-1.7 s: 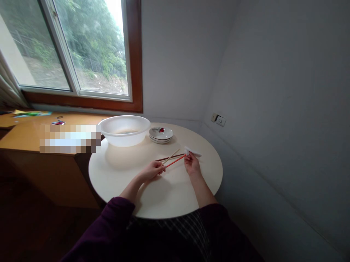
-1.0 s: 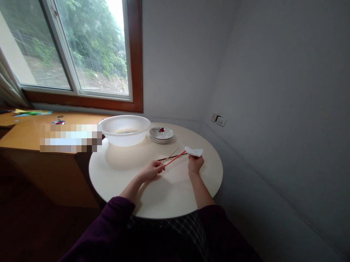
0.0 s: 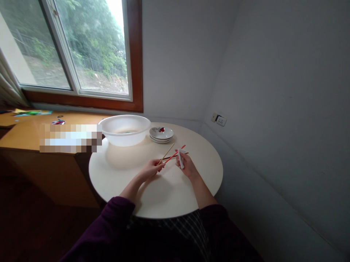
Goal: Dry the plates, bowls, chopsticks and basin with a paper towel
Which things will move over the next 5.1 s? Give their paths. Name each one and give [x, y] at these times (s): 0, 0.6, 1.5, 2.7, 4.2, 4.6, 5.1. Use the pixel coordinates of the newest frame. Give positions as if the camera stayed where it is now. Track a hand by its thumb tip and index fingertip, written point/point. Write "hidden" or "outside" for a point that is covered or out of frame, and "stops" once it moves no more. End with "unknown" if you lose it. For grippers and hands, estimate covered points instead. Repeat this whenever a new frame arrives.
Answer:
white paper towel: [180, 159] [180, 158] [174, 161] [177, 157] [191, 157] [191, 157] [182, 156]
bunch of red and pale chopsticks: [166, 160] [169, 161] [156, 157] [148, 156] [165, 157] [168, 161] [163, 167]
left hand: [167, 164]/[162, 169] [168, 165]/[165, 169] [157, 153]/[158, 161] [147, 148]/[149, 156] [155, 152]/[158, 158] [163, 164]/[169, 162] [166, 167]/[171, 169]
right hand: [179, 152]/[176, 152] [178, 152]/[178, 155] [172, 160]/[168, 158] [172, 156]/[173, 160] [190, 150]/[191, 155] [190, 149]/[191, 153] [176, 153]/[175, 154]

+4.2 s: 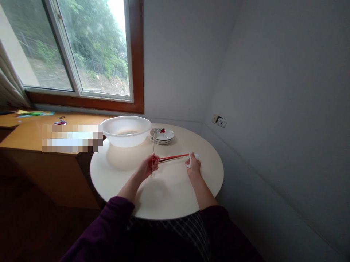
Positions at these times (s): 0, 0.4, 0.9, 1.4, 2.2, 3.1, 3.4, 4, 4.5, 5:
white paper towel: [192, 159] [192, 158] [183, 157] [181, 158] [185, 159] [197, 160] [200, 157] stops
bunch of red and pale chopsticks: [165, 158] [169, 162] [163, 168] [166, 168] [167, 166] [167, 169] [170, 171] [175, 166] stops
left hand: [156, 153]/[159, 159] [164, 165]/[169, 163] [167, 168]/[171, 170] [167, 167]/[170, 170] [168, 166]/[169, 170] [168, 171]/[170, 174] [170, 173]/[174, 172] [174, 167]/[176, 168] [168, 159]/[169, 156] [159, 158]/[160, 158]
right hand: [191, 151]/[192, 156] [191, 150]/[191, 154] [177, 154]/[175, 155] [174, 156]/[177, 160] [179, 153]/[181, 157] [200, 153]/[200, 159] [198, 153]/[197, 156] [194, 152]/[194, 154] stops

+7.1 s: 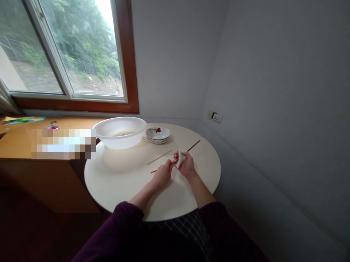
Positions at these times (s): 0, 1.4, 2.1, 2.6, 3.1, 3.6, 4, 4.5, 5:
white paper towel: [180, 158] [181, 160] [178, 162] [176, 159] [174, 161] [173, 166] [171, 176] [171, 176] [181, 162]
dark brown chopstick: [183, 155] [156, 153] [156, 163] [162, 166] [164, 167] [166, 170] [168, 175] [168, 174] [164, 175]
left hand: [173, 165]/[173, 167] [149, 150]/[150, 152] [159, 158]/[164, 158] [165, 167]/[169, 165] [167, 167]/[165, 168] [169, 172]/[169, 171] [170, 177]/[167, 176] stops
right hand: [181, 153]/[179, 153] [183, 149]/[185, 154] [178, 150]/[175, 155] [174, 159]/[175, 158] [169, 161]/[171, 160] [172, 162]/[171, 159] [166, 170]/[164, 166] [168, 166]/[162, 167] [182, 155]/[182, 152]

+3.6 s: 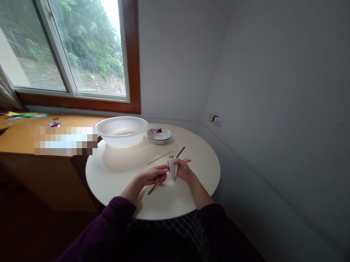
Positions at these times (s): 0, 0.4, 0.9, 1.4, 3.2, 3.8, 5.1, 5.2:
white paper towel: [173, 167] [171, 176] [171, 177] [181, 163] hidden [194, 159] stops
dark brown chopstick: [167, 170] [168, 175] [168, 174] [164, 175] [156, 146] [168, 160] [170, 164] [170, 164]
left hand: [170, 172]/[170, 171] [170, 177]/[167, 176] [172, 176]/[167, 177] [170, 174]/[169, 177] [154, 154]/[157, 152] [164, 167]/[170, 161] [166, 165]/[169, 168] [165, 164]/[168, 167]
right hand: [173, 162]/[171, 160] [166, 170]/[165, 166] [168, 167]/[162, 167] [183, 156]/[183, 153] unknown

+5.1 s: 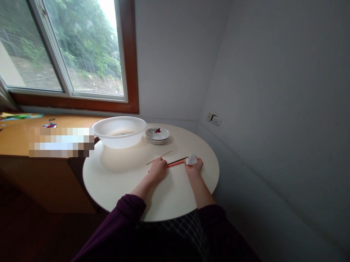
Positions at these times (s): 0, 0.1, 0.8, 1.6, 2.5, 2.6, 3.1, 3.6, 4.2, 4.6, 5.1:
white paper towel: [191, 159] [191, 159] [191, 159] [190, 159] [189, 159] [189, 159] [189, 159] [175, 164] [176, 163] [171, 158] [171, 147]
pale wooden chopstick: [159, 157] [159, 157] [159, 157] [160, 160] [160, 160] [160, 160] [160, 156] [178, 155] [180, 157] [171, 146] [163, 135]
left hand: [165, 165]/[168, 168] [164, 164]/[167, 167] [151, 161]/[153, 161] [151, 160]/[152, 161] [152, 160]/[154, 162] [153, 161]/[154, 162] [153, 158]/[155, 159] [168, 162]/[171, 166] [179, 166]/[177, 168] [170, 158]/[165, 163] [163, 144]/[161, 151]
right hand: [195, 157]/[196, 157] [195, 157]/[196, 157] [193, 156]/[195, 156] [193, 156]/[194, 157] [192, 157]/[194, 156] [192, 157]/[194, 156] [192, 155]/[194, 156] [181, 153]/[181, 153] [181, 151]/[179, 153] [167, 155]/[170, 151] [169, 145]/[170, 144]

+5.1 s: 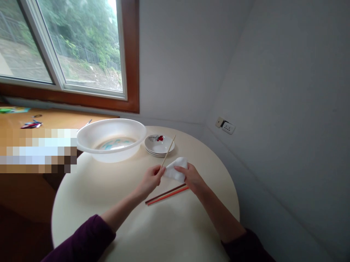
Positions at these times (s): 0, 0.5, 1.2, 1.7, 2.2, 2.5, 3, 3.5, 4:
white paper towel: [176, 169] [167, 166] [170, 170] [186, 156] [169, 170] [171, 166] [167, 173] [181, 163] [185, 159]
pale wooden chopstick: [167, 154] [165, 161] [171, 164] [164, 166] [142, 163] [143, 158] [165, 171] stops
left hand: [167, 167]/[163, 175] [164, 167]/[162, 180] [163, 171]/[161, 179] [156, 165]/[154, 172] [153, 162]/[156, 167] [150, 160]/[151, 172] [168, 177]/[164, 188] [163, 177]/[159, 186] [161, 176]/[159, 185]
right hand: [174, 167]/[175, 164] [167, 170]/[165, 171] [167, 167]/[165, 173] [183, 154]/[183, 159] [165, 167]/[164, 173] [168, 165]/[168, 170] [162, 175]/[161, 177] [177, 161]/[176, 164] [181, 157]/[181, 161]

